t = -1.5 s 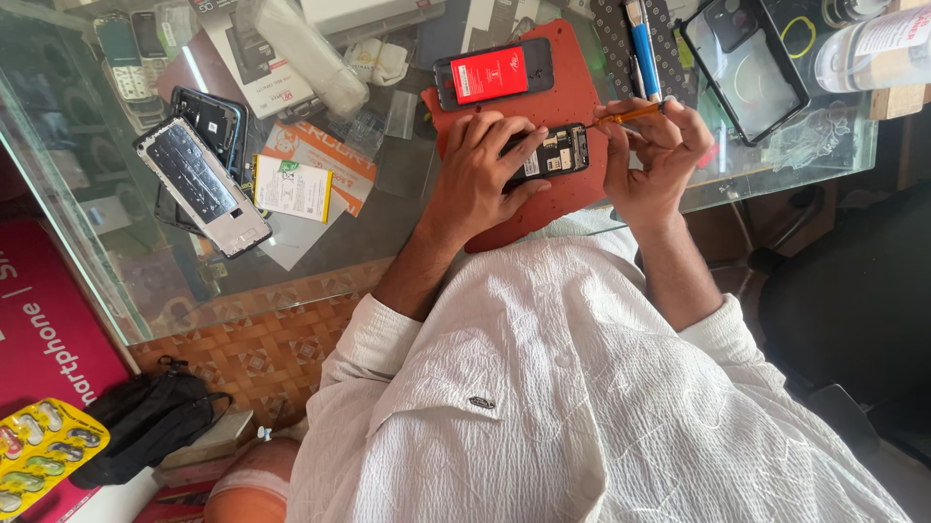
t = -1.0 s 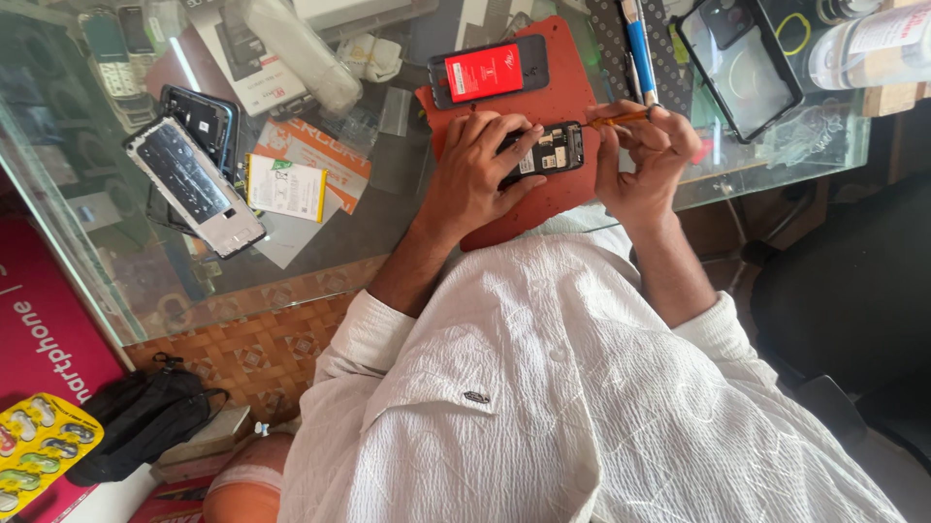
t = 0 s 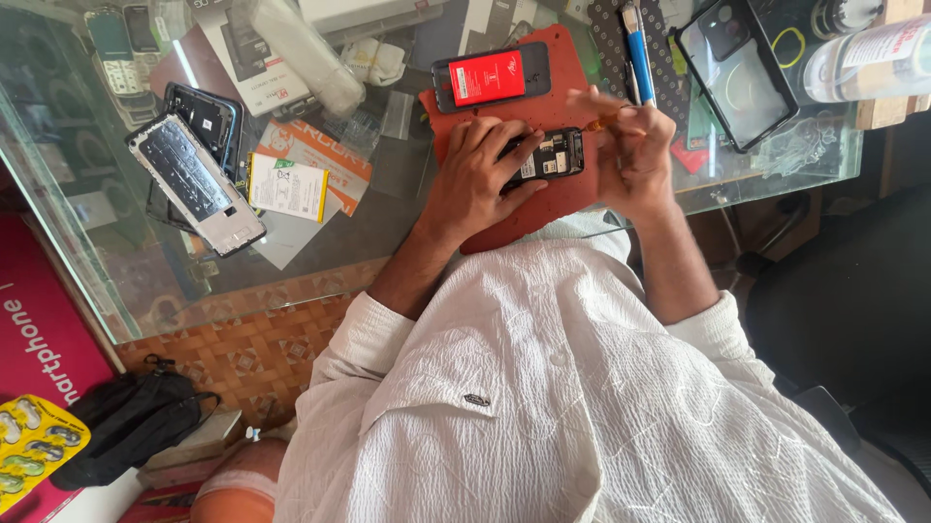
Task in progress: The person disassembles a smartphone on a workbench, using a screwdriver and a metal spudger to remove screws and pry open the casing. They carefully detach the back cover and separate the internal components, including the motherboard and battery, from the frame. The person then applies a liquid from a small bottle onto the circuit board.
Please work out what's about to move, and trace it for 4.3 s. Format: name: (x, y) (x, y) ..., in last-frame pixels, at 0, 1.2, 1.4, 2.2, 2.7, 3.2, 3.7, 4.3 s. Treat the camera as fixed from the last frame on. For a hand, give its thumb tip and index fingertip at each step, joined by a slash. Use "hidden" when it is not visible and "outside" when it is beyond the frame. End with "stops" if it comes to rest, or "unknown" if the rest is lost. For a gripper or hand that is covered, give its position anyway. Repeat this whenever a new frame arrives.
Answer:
orange screwdriver: (608, 122) (624, 110) (603, 127) (625, 118) (597, 63) (647, 72) (624, 141) (601, 145)
right hand: (602, 134)/(624, 119) (600, 118)/(659, 93) (608, 136)/(629, 123) (609, 125)/(655, 91) (575, 72)/(586, 47) (627, 75)/(642, 61) (604, 151)/(657, 136) (590, 149)/(619, 130)

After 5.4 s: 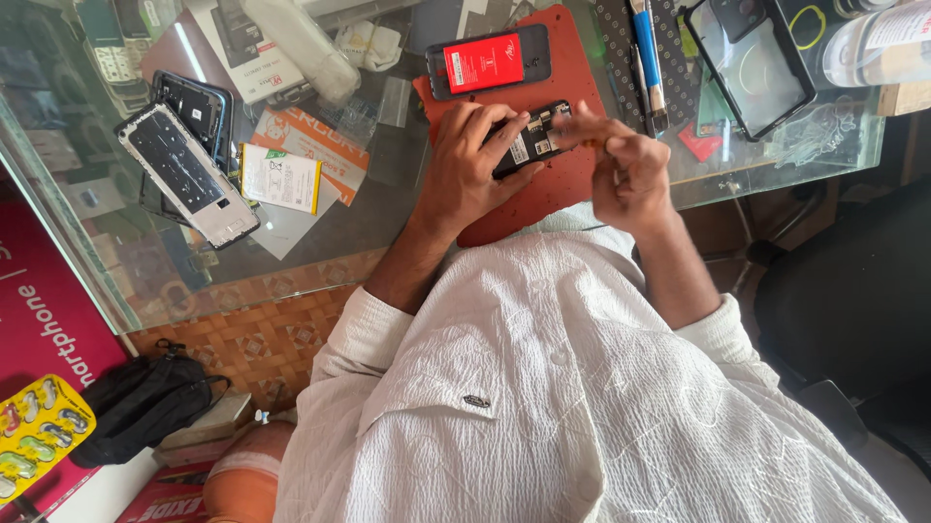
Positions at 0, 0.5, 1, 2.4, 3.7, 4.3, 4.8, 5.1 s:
black keypad phone body: (531, 139) (534, 138) (533, 137) (484, 121) (475, 132) stops
orange screwdriver: (596, 141) (616, 126) (610, 136) (684, 49) stops
metal spudger: hidden hidden hidden (647, 101) (655, 132) (627, 167) (630, 169) (598, 195)
left hand: (539, 164)/(525, 114) (543, 164)/(525, 116) (541, 164)/(525, 114) (486, 140)/(449, 61) (489, 131)/(433, 80) (491, 128)/(434, 83) (495, 131)/(437, 86) (497, 138)/(437, 90)
right hand: (601, 152)/(606, 141) (594, 127)/(649, 94) (610, 135)/(643, 111) (696, 84)/(699, 77) (701, 95)/(697, 119) (564, 168)/(576, 158) (559, 168)/(573, 165) (544, 172)/(560, 185)

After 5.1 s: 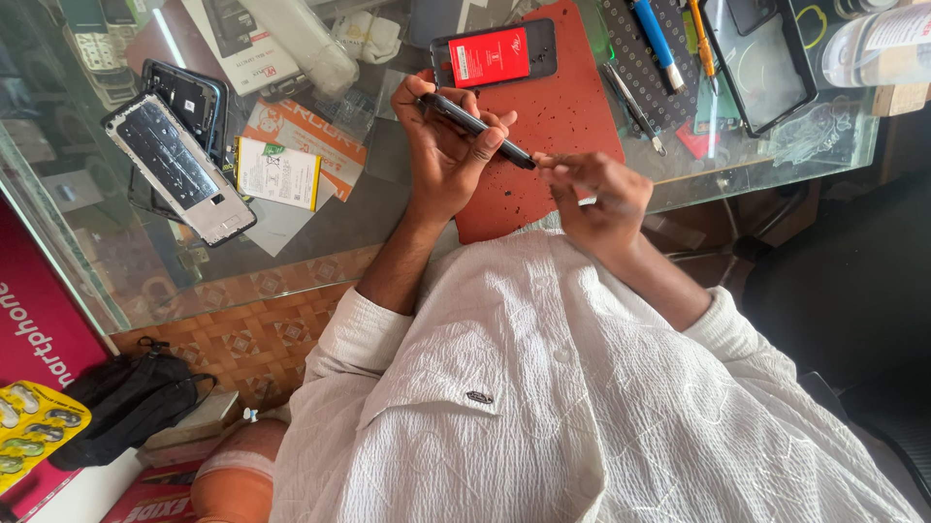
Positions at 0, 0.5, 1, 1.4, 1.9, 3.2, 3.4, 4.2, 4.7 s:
black keypad phone body: (479, 129) (483, 134) (490, 146) (490, 139) (497, 150) (464, 138) (476, 153) (479, 159) (479, 133)
metal spudger: (599, 189) (610, 210) (599, 155) (612, 195) (604, 154) (686, 131) (643, 173) (595, 207) (610, 167)
left hand: (499, 132)/(439, 82) (508, 138)/(449, 91) (518, 161)/(472, 102) (524, 159)/(472, 99) (531, 170)/(482, 98) (486, 141)/(461, 99) (512, 154)/(479, 120) (516, 155)/(490, 134) (475, 128)/(466, 107)
right hand: (546, 166)/(562, 179) (545, 174)/(558, 179) (557, 158)/(570, 155) (527, 164)/(549, 168) (554, 152)/(572, 152) (691, 57)/(698, 31) (599, 123)/(595, 117) (544, 174)/(559, 177) (590, 152)/(574, 154)

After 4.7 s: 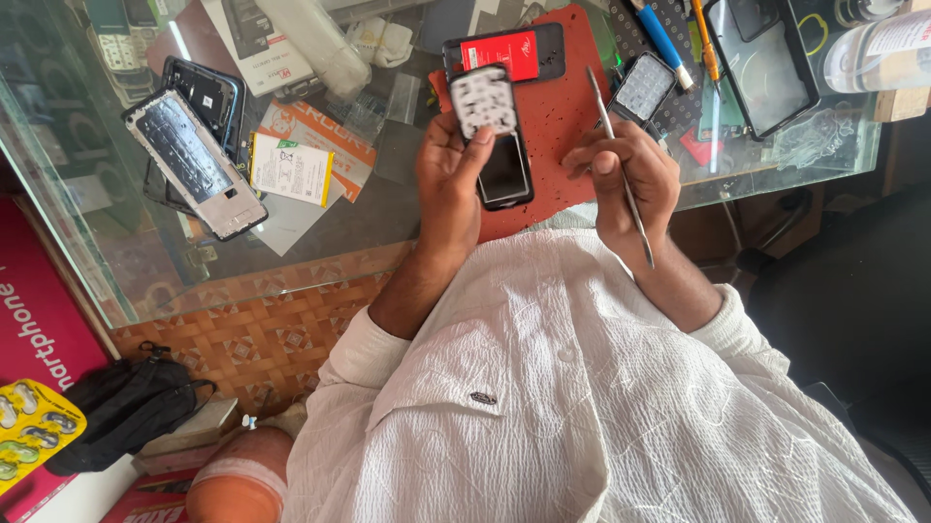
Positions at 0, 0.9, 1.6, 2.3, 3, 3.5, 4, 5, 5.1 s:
black keypad phone body: (492, 135) (522, 164) (497, 154) (484, 188) (501, 183) (504, 180) (500, 174) stops
orange screwdriver: (706, 44) (706, 44) (706, 44) (706, 44) (681, 36) (691, 28) (552, 145) (535, 155) (537, 154)
metal spudger: (620, 167) (596, 141) (633, 153) (539, 144) stops
left hand: (488, 129)/(479, 109) (496, 163)/(498, 117) (484, 161)/(488, 111) (467, 167)/(477, 186) (508, 203)/(487, 174) (507, 195)/(500, 149) (512, 189)/(488, 135) (518, 189)/(493, 134) (521, 193)/(498, 141)
right hand: (600, 153)/(584, 155) (534, 178)/(567, 111) (593, 152)/(600, 133) (579, 134)/(577, 106) (680, 72)/(682, 56) (695, 68)/(698, 38) (551, 170)/(547, 165) (541, 171)/(529, 172) (542, 171)/(527, 172)

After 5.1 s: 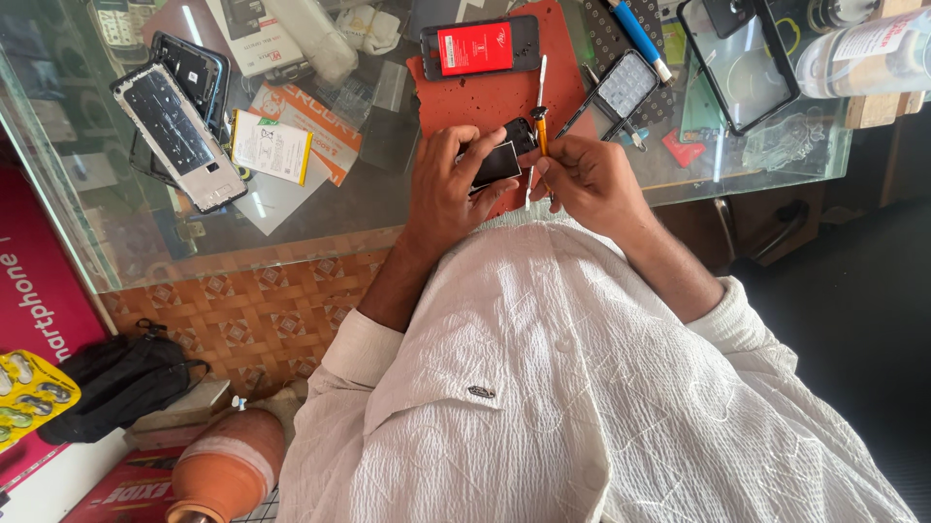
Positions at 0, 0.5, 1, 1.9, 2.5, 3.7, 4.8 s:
orange screwdriver: (541, 135) (584, 124) (587, 106) (544, 98) (512, 92) (506, 96) (526, 85)
left hand: (520, 183)/(498, 129) (508, 185)/(472, 144) (501, 178)/(468, 134) (500, 176)/(474, 125) (499, 173)/(472, 123) (500, 175)/(475, 123) (502, 181)/(478, 128)
right hand: (542, 161)/(527, 162) (573, 136)/(562, 131) (572, 126)/(586, 102) (520, 115)/(524, 106) (511, 105)/(531, 67) (517, 113)/(523, 83) (546, 90)/(566, 38)

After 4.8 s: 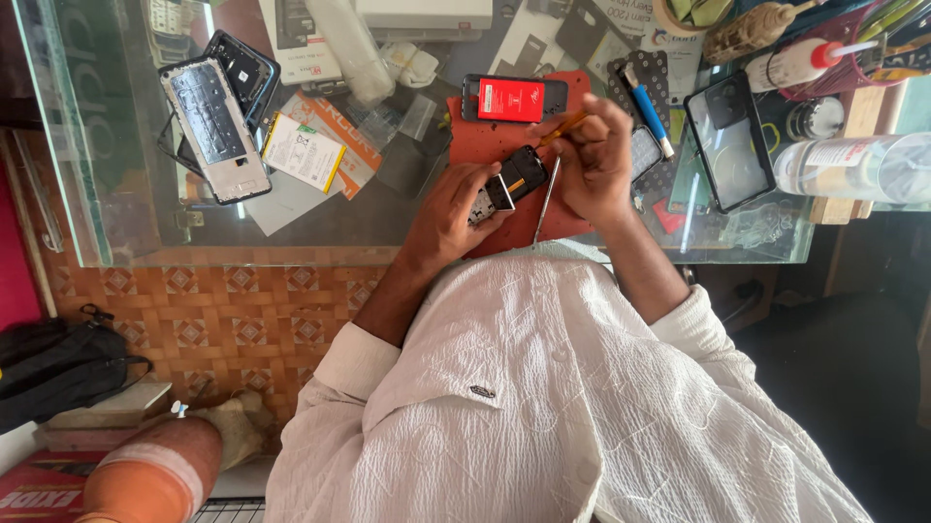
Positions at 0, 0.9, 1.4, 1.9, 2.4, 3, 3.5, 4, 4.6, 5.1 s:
orange screwdriver: (561, 129) (633, 80) (651, 68) (571, 91) (600, 130) (559, 164) (555, 173) (549, 170) (561, 156) (553, 165)
right hand: (559, 140)/(587, 98) (623, 80)/(629, 73) (635, 82)/(632, 75) (573, 96)/(583, 87) (591, 138)/(601, 121) (555, 171)/(577, 153) (545, 171)/(560, 164) (544, 171)/(552, 168) (544, 152)/(560, 129) (552, 172)/(558, 155)

